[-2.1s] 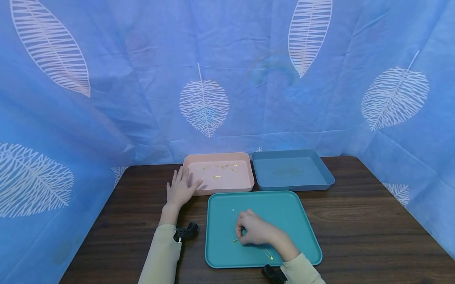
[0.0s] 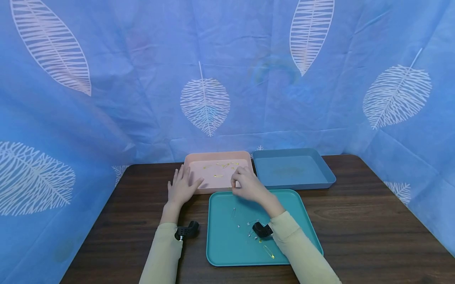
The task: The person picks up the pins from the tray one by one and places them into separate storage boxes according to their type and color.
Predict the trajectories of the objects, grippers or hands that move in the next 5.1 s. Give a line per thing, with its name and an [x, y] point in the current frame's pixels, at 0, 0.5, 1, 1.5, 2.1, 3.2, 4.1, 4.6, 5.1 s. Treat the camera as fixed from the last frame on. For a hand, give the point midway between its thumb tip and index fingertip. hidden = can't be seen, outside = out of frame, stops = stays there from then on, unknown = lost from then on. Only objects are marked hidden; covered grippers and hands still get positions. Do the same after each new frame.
small gold pin: [232, 190] [229, 181] [226, 172] [223, 169] [217, 167] stops
right hand: [240, 189] [239, 182] [236, 173] [232, 169] [226, 166] [224, 165] [236, 169] [243, 177] [253, 187]

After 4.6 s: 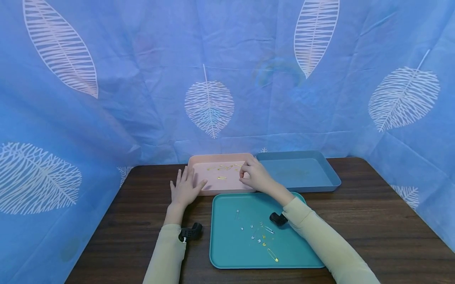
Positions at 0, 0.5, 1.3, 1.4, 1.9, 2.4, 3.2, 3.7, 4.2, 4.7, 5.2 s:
thin gold safety pin: [264, 245] [264, 245] [264, 245] [264, 245] [264, 245] [264, 245] [269, 241] [268, 232] [260, 215] [254, 199] [246, 185]
right hand: [246, 179] [256, 189] [272, 212] [273, 217] [278, 236] [276, 242] [279, 238] [277, 230] [269, 215] [263, 199] [255, 183]

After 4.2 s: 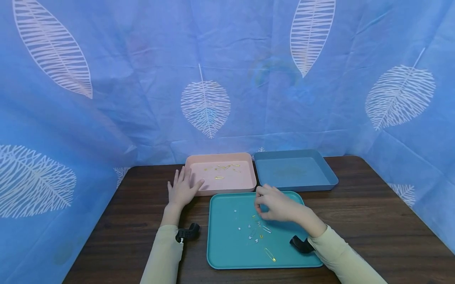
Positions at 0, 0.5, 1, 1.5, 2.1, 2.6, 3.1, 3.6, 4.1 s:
thin gold safety pin: [257, 215] [251, 199] [243, 185] [235, 176] [229, 173] [225, 170] stops
right hand: [266, 215] [260, 199] [252, 183] [243, 174] [238, 171] [233, 167] [231, 166] [237, 167] [242, 171]

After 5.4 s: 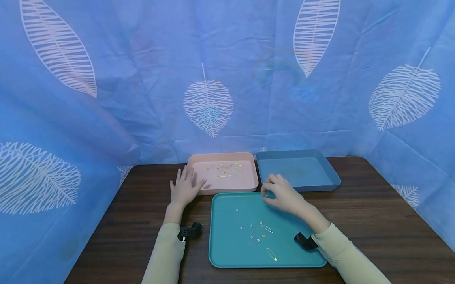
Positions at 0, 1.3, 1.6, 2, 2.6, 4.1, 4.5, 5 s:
gold safety pin with charm: [263, 234] [263, 234] [263, 235] [262, 234] [262, 227] [243, 186] [241, 175] [240, 173]
right hand: [268, 199] [269, 231] [271, 231] [273, 232] [273, 225] [254, 186] [251, 175] [250, 171]

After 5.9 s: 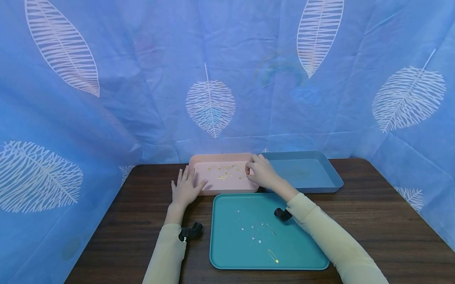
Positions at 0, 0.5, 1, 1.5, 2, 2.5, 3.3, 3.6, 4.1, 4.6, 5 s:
large gold safety pin with star: [273, 256] [273, 256] [273, 256] [273, 256] [273, 256] [271, 257] [256, 235] [252, 223] [242, 200] [237, 187] [235, 183]
right hand: [254, 175] [263, 189] [269, 215] [271, 242] [276, 253] [278, 252] [262, 230] [256, 216] [249, 195] [244, 182] [242, 178]

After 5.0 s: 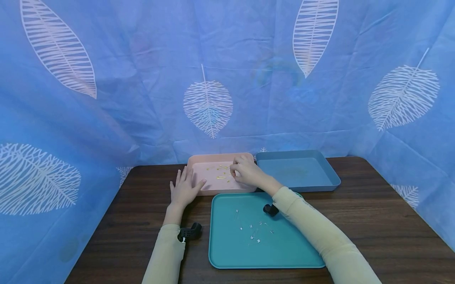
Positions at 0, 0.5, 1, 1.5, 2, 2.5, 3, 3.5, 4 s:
right hand: [240, 177] [241, 175] [254, 174] [276, 174] [297, 170] [318, 171] [325, 174] unknown

